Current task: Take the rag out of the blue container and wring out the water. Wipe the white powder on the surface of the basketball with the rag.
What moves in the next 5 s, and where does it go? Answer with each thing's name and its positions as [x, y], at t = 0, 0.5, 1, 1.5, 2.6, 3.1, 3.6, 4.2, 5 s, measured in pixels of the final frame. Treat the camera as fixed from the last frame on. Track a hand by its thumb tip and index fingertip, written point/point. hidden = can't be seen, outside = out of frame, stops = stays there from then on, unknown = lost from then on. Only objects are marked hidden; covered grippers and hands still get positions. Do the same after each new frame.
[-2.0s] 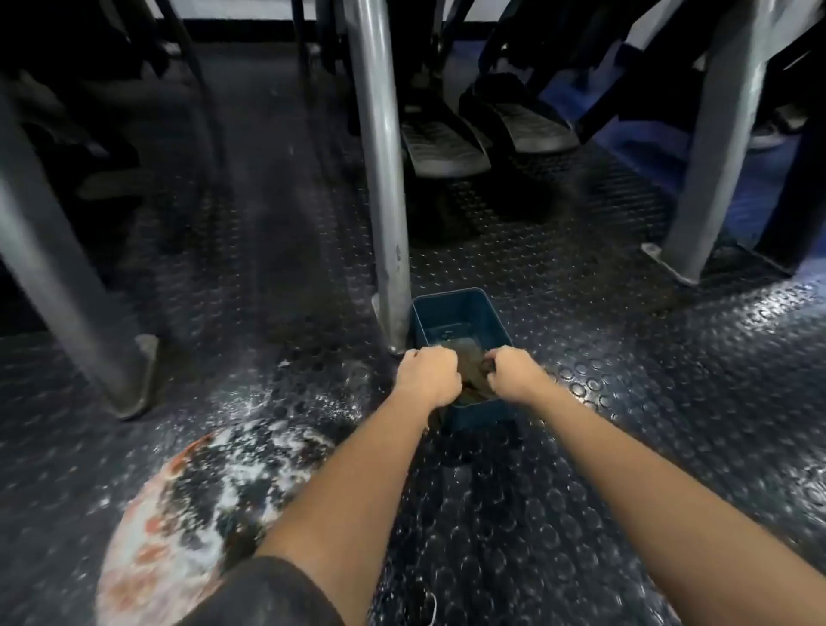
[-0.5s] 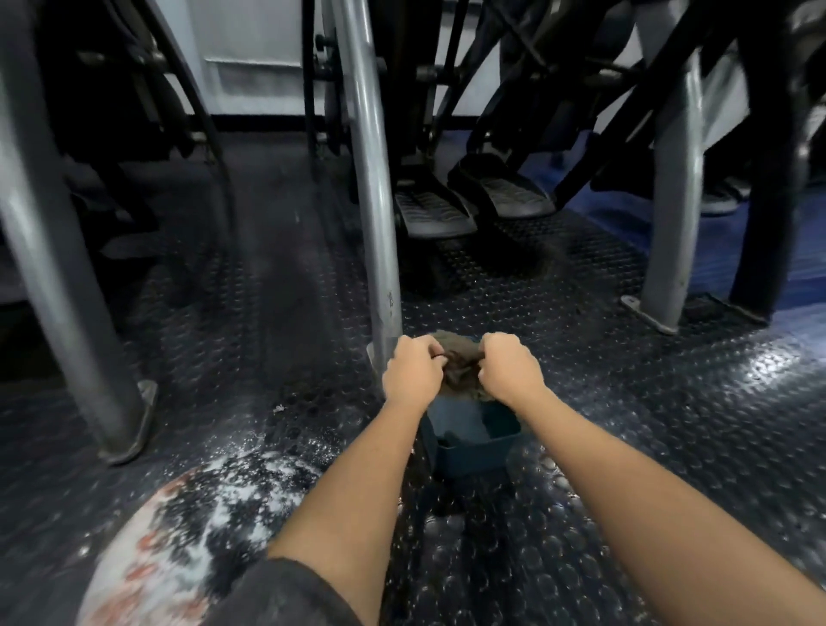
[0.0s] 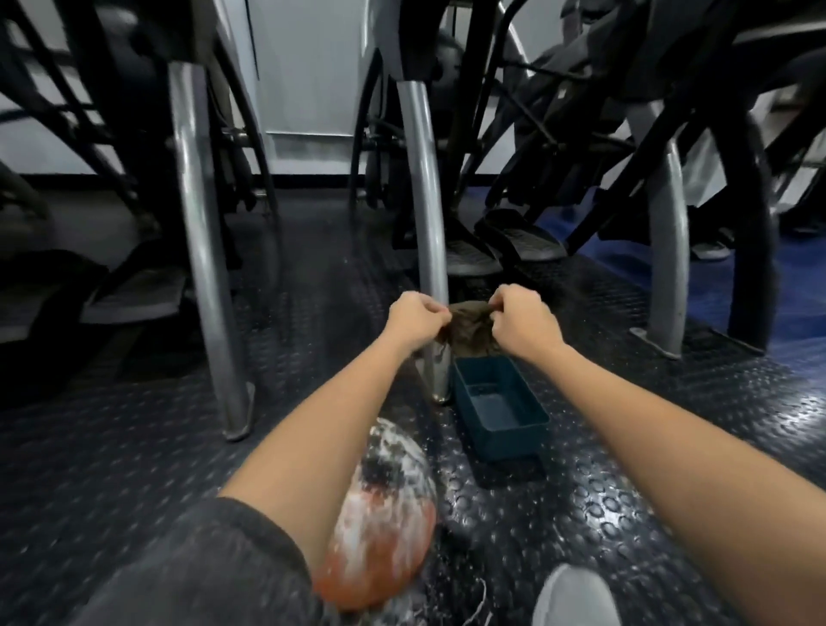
dark olive rag: [471, 328] [419, 371] [462, 400] [447, 415] [378, 489] [421, 422] [493, 449] [480, 463] [446, 491]
left hand: [448, 314]/[449, 315] [376, 356]/[371, 367] [376, 374]/[377, 378] [392, 390]/[399, 369] [346, 471]/[350, 431] [296, 473]/[319, 456] [299, 469]/[322, 448] [340, 485]/[353, 460] [339, 496]/[333, 454]
right hand: [498, 309]/[493, 300] [465, 318]/[451, 309] [494, 346]/[480, 328] [468, 387]/[466, 383] [390, 505]/[382, 453] [438, 406]/[445, 392] [517, 430]/[500, 409] [485, 442]/[482, 427] [454, 472]/[439, 452]

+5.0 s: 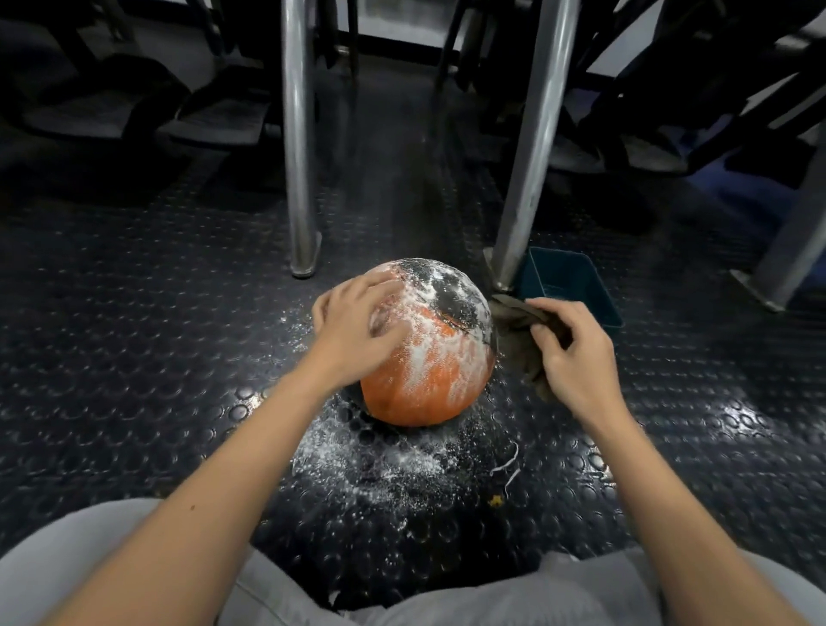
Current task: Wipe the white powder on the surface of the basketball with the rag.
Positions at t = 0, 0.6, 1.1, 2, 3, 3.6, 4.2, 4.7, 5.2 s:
dark olive rag: [520, 338] [485, 334] [492, 361] [506, 354] [489, 383] [479, 353] [477, 352] [474, 355] [485, 346]
orange and black basketball: [416, 342] [418, 341] [417, 340] [417, 337] [416, 333] [409, 327] [406, 326] [412, 340] [391, 334]
left hand: [413, 314]/[410, 279] [435, 349]/[433, 282] [427, 362]/[435, 296] [427, 350]/[425, 286] [422, 343]/[416, 275] [429, 363]/[406, 265] [433, 365]/[417, 273] [432, 369]/[430, 291] [399, 371]/[395, 290]
right hand: [533, 323]/[522, 298] [508, 335]/[488, 315] [513, 368]/[488, 356] [526, 357]/[504, 338] [500, 390]/[477, 379] [485, 341]/[475, 318] [477, 346]/[466, 325] [483, 366]/[463, 347] [494, 348]/[480, 325]

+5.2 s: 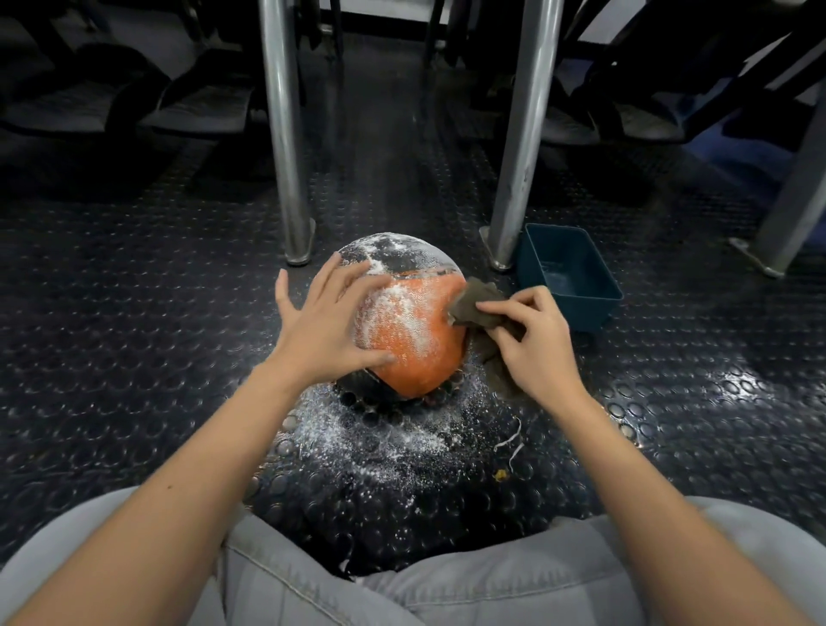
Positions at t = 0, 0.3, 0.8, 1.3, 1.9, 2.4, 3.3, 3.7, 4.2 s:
dark olive rag: [484, 323] [452, 348] [474, 350] [474, 339] [450, 357] [486, 345] [504, 366] [495, 357] [491, 350]
orange and black basketball: [391, 316] [394, 324] [386, 326] [388, 324] [390, 326] [395, 325] [407, 330] [407, 317] [409, 313]
left hand: [400, 351]/[392, 271] [399, 367]/[389, 287] [400, 369]/[382, 292] [403, 364]/[389, 288] [406, 369]/[388, 292] [414, 369]/[399, 292] [429, 346]/[394, 260] [346, 277]/[345, 288] [375, 335]/[343, 297]
right hand: [493, 324]/[478, 302] [466, 365]/[445, 348] [490, 355]/[471, 337] [496, 340]/[475, 322] [467, 370]/[442, 354] [508, 342]/[489, 321] [511, 342]/[498, 318] [503, 341]/[492, 314] [500, 335]/[493, 314]

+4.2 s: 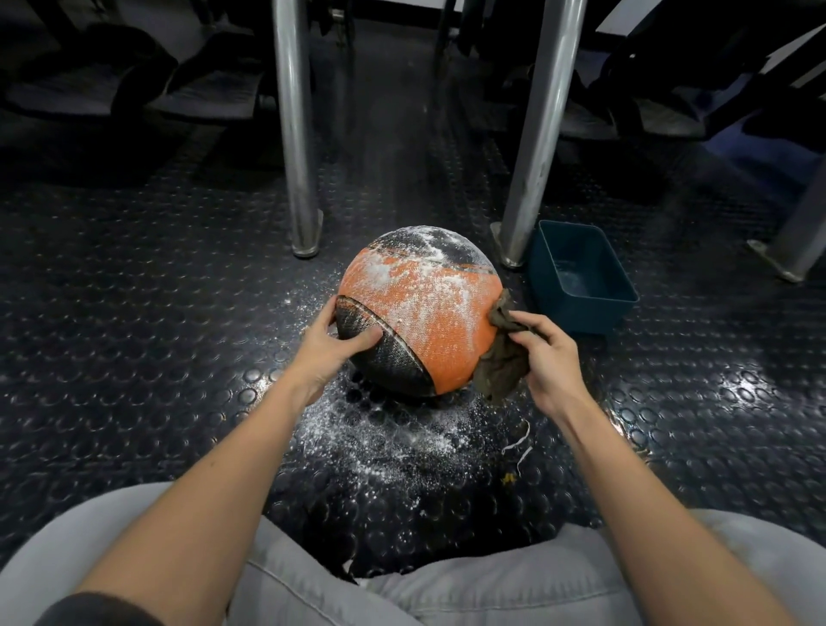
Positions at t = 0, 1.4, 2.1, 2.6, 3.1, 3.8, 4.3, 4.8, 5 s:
dark olive rag: [502, 351] [528, 377] [495, 370] [522, 353] [540, 342] [495, 370] [546, 359] [526, 343] [545, 369]
orange and black basketball: [419, 311] [433, 362] [430, 353] [429, 352] [430, 350] [437, 352] [439, 353] stops
left hand: [385, 332]/[351, 292] [468, 410]/[463, 310] [461, 394]/[446, 299] [462, 391]/[445, 300] [465, 392]/[449, 297] [454, 389]/[463, 298] [459, 391]/[465, 297] [462, 392]/[469, 298] [464, 392]/[474, 300]
right hand: [512, 336]/[506, 314] [537, 344]/[516, 322] [514, 366]/[484, 353] [543, 347]/[518, 330] [559, 344]/[536, 322] [511, 367]/[486, 361] [565, 337]/[544, 317] [548, 329]/[526, 303] [569, 344]/[545, 324]

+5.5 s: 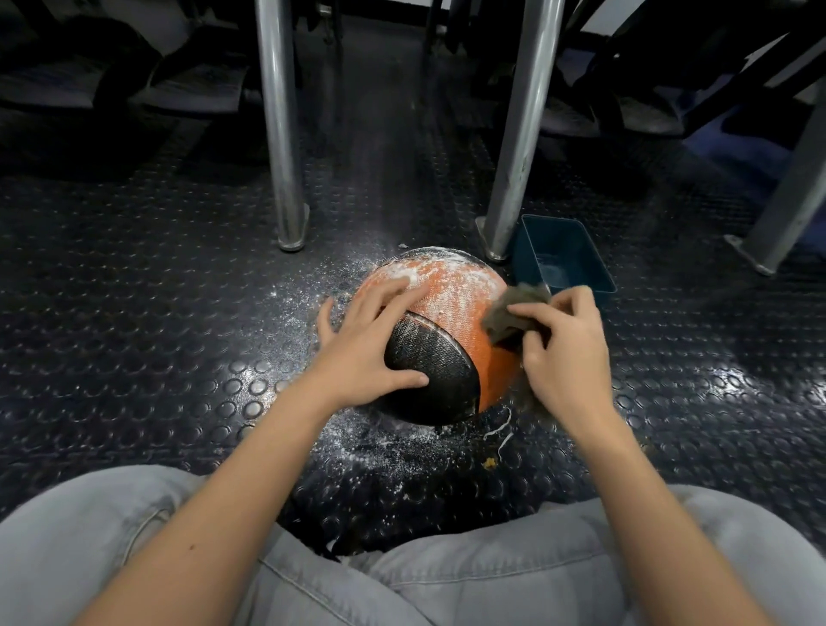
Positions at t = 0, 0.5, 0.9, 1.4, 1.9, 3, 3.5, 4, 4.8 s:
dark olive rag: [514, 320] [521, 323] [522, 330] [526, 301] [507, 296] [529, 347] [494, 369] [481, 365] [477, 357]
orange and black basketball: [435, 336] [430, 336] [432, 335] [432, 336] [429, 336] [427, 336] [416, 343] [404, 332] [405, 334]
left hand: [434, 376]/[431, 278] [428, 373]/[422, 279] [438, 374]/[431, 279] [435, 374]/[428, 280] [431, 374]/[424, 281] [426, 372]/[422, 281] [460, 345]/[427, 274] [411, 334]/[410, 276] [432, 346]/[409, 275]
right hand: [533, 323]/[512, 300] [539, 322]/[516, 300] [545, 329]/[516, 313] [548, 314]/[524, 284] [533, 317]/[505, 288] [558, 324]/[538, 293] [506, 354]/[479, 330] [495, 353]/[476, 324] [505, 340]/[476, 315]

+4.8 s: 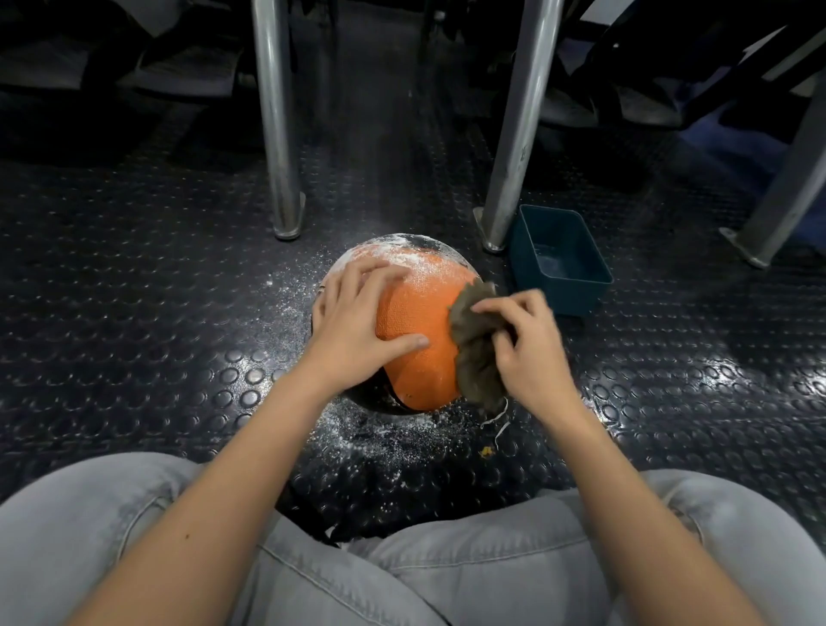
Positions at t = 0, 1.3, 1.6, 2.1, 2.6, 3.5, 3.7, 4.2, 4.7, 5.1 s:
dark olive rag: [476, 346] [518, 351] [554, 343] [512, 336] [483, 330] [472, 330] [519, 332] [508, 319] [486, 351] [472, 375]
orange and black basketball: [404, 323] [428, 339] [425, 334] [424, 335] [422, 332] [417, 331] [419, 332] [416, 331] [412, 329] [395, 335]
left hand: [431, 335]/[409, 263] [477, 374]/[458, 288] [468, 356]/[444, 275] [463, 357]/[443, 278] [459, 351]/[434, 273] [450, 349]/[424, 272] [453, 349]/[429, 272] [453, 352]/[426, 274] [427, 344]/[414, 267] [427, 317]/[408, 266]
right hand: [505, 329]/[476, 304] [521, 335]/[508, 318] [561, 307]/[547, 287] [523, 313]/[508, 285] [507, 316]/[481, 293] [484, 314]/[468, 294] [539, 296]/[528, 274] [527, 294]/[512, 265] [503, 327]/[488, 299] [476, 341]/[460, 313]

